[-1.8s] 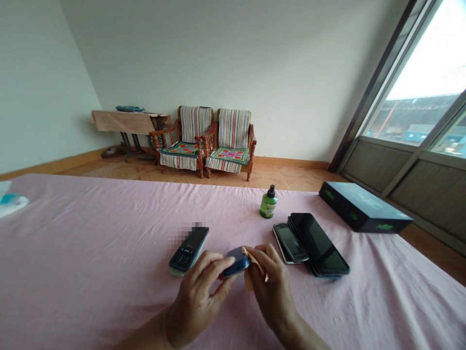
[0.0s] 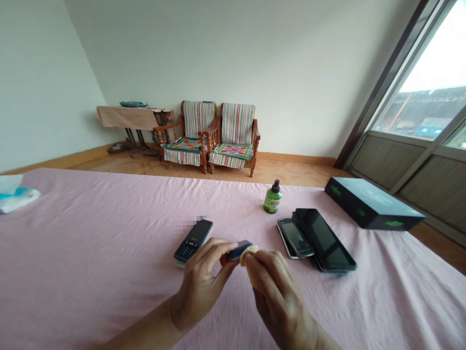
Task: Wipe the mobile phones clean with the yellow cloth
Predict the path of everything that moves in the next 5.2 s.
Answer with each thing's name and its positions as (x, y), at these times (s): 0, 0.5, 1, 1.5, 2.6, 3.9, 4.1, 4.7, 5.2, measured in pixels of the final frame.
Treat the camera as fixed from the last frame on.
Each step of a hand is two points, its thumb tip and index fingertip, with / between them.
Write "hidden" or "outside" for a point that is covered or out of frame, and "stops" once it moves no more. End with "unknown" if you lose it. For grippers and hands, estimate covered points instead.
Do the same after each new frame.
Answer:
blue keypad phone: (239, 251) (240, 251) (240, 251) (244, 252) (251, 269) (250, 273) (249, 268) stops
yellow cloth: (248, 256) (245, 259) (258, 258) (239, 262) (261, 253) (245, 247) (245, 261) (245, 292) (256, 243)
left hand: (238, 259)/(241, 249) (236, 256)/(241, 250) (238, 257)/(239, 251) (240, 261)/(246, 252) (238, 286)/(246, 275) (244, 299)/(249, 294) (240, 294)/(249, 290) (240, 289)/(253, 260) (244, 302)/(252, 261)
right hand: (255, 275)/(243, 258) (253, 278)/(237, 259) (262, 264)/(252, 250) (249, 285)/(236, 264) (266, 256)/(254, 250) (248, 247)/(243, 256) (246, 263)/(241, 270) (250, 295)/(240, 305) (263, 239)/(252, 242)

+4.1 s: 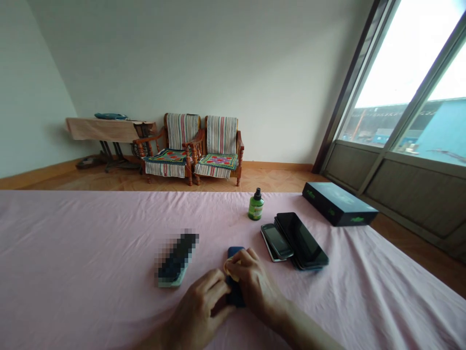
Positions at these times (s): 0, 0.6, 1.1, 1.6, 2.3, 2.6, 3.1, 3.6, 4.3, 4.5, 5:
blue keypad phone: (235, 277) (237, 274) (238, 277) (237, 276) (234, 274) (229, 274) (230, 279) (239, 270) (280, 237) stops
yellow cloth: (231, 270) (231, 302) (242, 252) (246, 285) (249, 275) (247, 275) (278, 294) (290, 283) (310, 266) (311, 265) (306, 267)
left hand: (227, 306)/(235, 300) (226, 300)/(238, 268) (231, 313)/(238, 270) (232, 310)/(239, 271) (233, 304)/(236, 262) (233, 297)/(234, 259) (226, 331)/(233, 252) (241, 308)/(245, 236) (297, 261)/(275, 211) (272, 224)/(257, 214) (274, 225)/(262, 223)
right hand: (232, 272)/(227, 280) (236, 304)/(227, 315) (248, 247)/(238, 251) (257, 295)/(240, 297) (241, 261)/(239, 265) (238, 263)/(237, 268) (272, 281)/(269, 288) (286, 270)/(281, 274) (309, 256)/(300, 252) (310, 254)/(300, 253) (305, 257)/(297, 254)

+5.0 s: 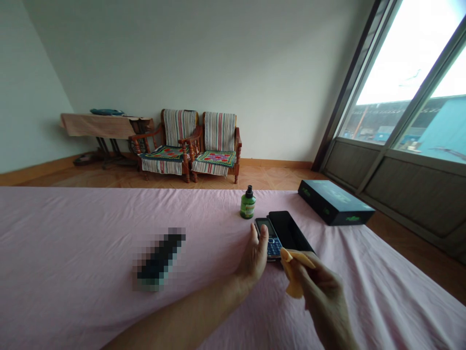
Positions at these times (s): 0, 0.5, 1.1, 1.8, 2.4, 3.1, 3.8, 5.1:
black keypad phone: (160, 258) (160, 258) (182, 266) (210, 276) (221, 298) (223, 294) stops
yellow cloth: (293, 270) (294, 267) (288, 274) (285, 276) (270, 283) (233, 268) (243, 298) (221, 267)
left hand: (263, 226)/(253, 222) (265, 226)/(253, 223) (187, 258)/(188, 225) (209, 289)/(214, 251) outside/(230, 257) outside/(226, 250) outside/(224, 247) (223, 349)/(215, 241)
right hand: (292, 260)/(285, 256) (295, 256)/(289, 254) (287, 265)/(283, 262) (283, 266)/(279, 264) (265, 275)/(259, 270) (238, 272)/(226, 273) (241, 288)/(240, 302) (221, 268)/(216, 277)

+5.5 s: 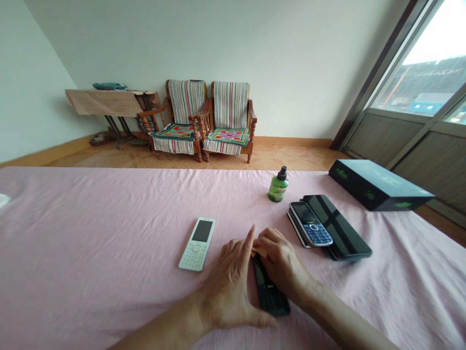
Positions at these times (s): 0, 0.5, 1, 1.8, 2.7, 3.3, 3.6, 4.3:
yellow cloth: (256, 252) (255, 261) (258, 282) (256, 246) (284, 258) (286, 276) (277, 273) (264, 283)
left hand: (277, 331)/(252, 226) (276, 324)/(255, 227) (267, 326)/(257, 229) (278, 326)/(253, 225) (276, 322)/(256, 227) (278, 325)/(257, 228) (275, 323)/(258, 229) (268, 317)/(259, 231)
right hand: (258, 248)/(252, 255) (257, 262)/(254, 272) (263, 283)/(261, 304) (255, 245)/(252, 258) (285, 257)/(282, 269) (285, 277)/(287, 295) (282, 275)/(278, 289) (274, 283)/(269, 296)

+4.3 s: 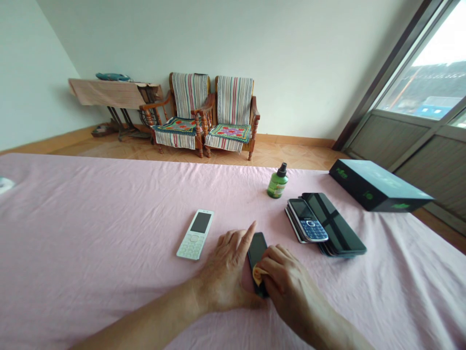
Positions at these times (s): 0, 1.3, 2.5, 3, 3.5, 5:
yellow cloth: (258, 274) (291, 266) (291, 261) (281, 292) (274, 288) (282, 288)
left hand: (261, 306)/(256, 224) (264, 308)/(258, 224) (294, 315)/(320, 321) (280, 266)/(270, 270) (275, 260)/(262, 264) (278, 269)/(268, 270)
right hand: (268, 274)/(262, 286) (291, 241)/(277, 250) (285, 256)/(280, 248) (287, 252)/(283, 260) (283, 265)/(276, 258) (274, 281)/(268, 255)

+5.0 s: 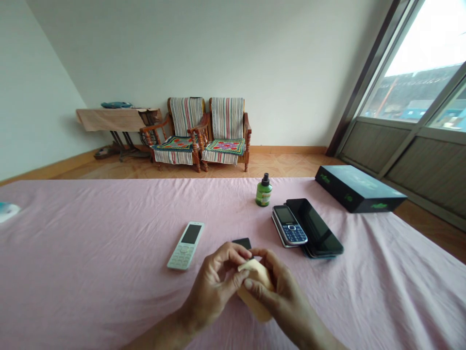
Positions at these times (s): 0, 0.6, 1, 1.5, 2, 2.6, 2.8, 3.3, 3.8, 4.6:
yellow cloth: (256, 287) (267, 267) (253, 276) (255, 276) (258, 274) (247, 281) (261, 271) (262, 287) (250, 288) (250, 287)
left hand: (251, 269)/(245, 272) (249, 308)/(240, 229) (249, 309)/(241, 230) (249, 306)/(242, 231) (249, 308)/(242, 231) (245, 302)/(242, 232) (249, 305)/(243, 233) (247, 308)/(244, 233) (244, 303)/(243, 233) (243, 304)/(244, 233)
right hand: (246, 280)/(247, 259) (264, 263)/(255, 269) (256, 276)/(248, 287) (255, 275)/(250, 290) (258, 274)/(252, 286) (250, 282)/(241, 294) (259, 272)/(245, 274) (264, 287)/(252, 292) (253, 288)/(238, 295) (252, 286)/(239, 293)

